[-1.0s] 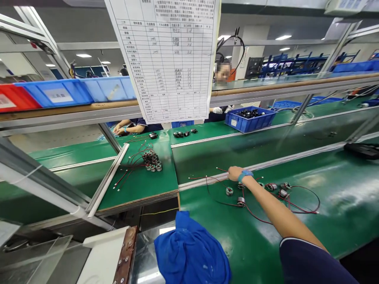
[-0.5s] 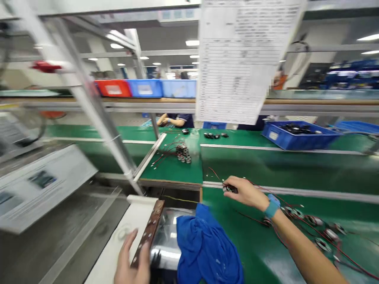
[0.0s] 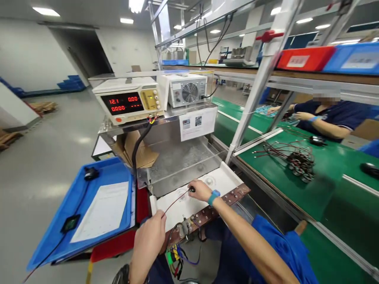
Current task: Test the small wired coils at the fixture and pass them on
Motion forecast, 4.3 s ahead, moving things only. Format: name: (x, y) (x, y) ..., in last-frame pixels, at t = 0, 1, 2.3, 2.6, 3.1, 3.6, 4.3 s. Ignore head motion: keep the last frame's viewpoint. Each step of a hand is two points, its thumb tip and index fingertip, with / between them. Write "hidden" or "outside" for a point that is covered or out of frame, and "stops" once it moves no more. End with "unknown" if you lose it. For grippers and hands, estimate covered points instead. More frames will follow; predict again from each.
small coil with red and black wires: (192, 189) (181, 196) stops
left hand: (164, 216)/(165, 222) (185, 202)/(186, 206) (191, 210)/(195, 213) (191, 210)/(196, 214) (189, 214)/(196, 216) stops
right hand: (191, 194)/(189, 189) (180, 200)/(181, 194) stops

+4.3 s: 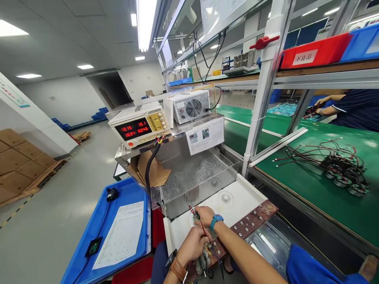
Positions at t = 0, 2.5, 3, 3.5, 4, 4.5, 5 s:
small coil with red and black wires: hidden outside (219, 198) (200, 213) (196, 212) (185, 219) (194, 216)
right hand: (197, 223)/(196, 214) outside (211, 205)/(209, 195) (200, 219)/(195, 212) (194, 211)/(202, 209) unknown

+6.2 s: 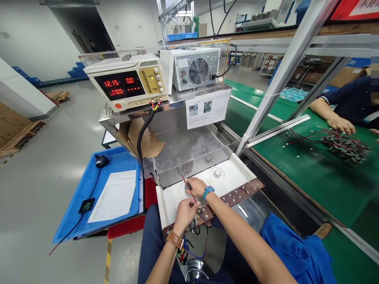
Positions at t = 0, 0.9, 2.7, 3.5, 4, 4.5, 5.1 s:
small coil with red and black wires: hidden hidden outside (187, 188) (181, 191) (182, 190) (184, 187)
left hand: (198, 202)/(197, 208) (198, 202)/(195, 208) (284, 234)/(271, 217) (196, 246)/(205, 253) (183, 226)/(192, 235) (175, 205)/(181, 204) (182, 202)/(189, 203)
right hand: (187, 191)/(188, 185) (187, 191)/(186, 185) outside (184, 185)/(187, 187) (198, 217)/(189, 206) (237, 281)/(216, 257) (185, 190)/(185, 187)

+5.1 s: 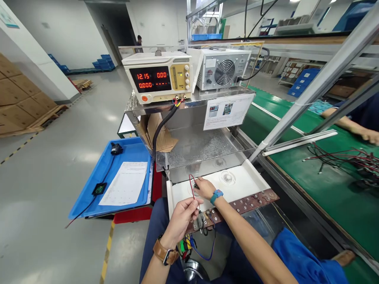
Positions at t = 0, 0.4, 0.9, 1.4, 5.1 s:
left hand: (198, 200)/(203, 202) (206, 201)/(205, 207) (212, 198)/(205, 206) (210, 200)/(205, 208) unknown
right hand: (195, 189)/(195, 185) (194, 190)/(196, 186) (194, 189)/(196, 183) (194, 189)/(196, 183) outside

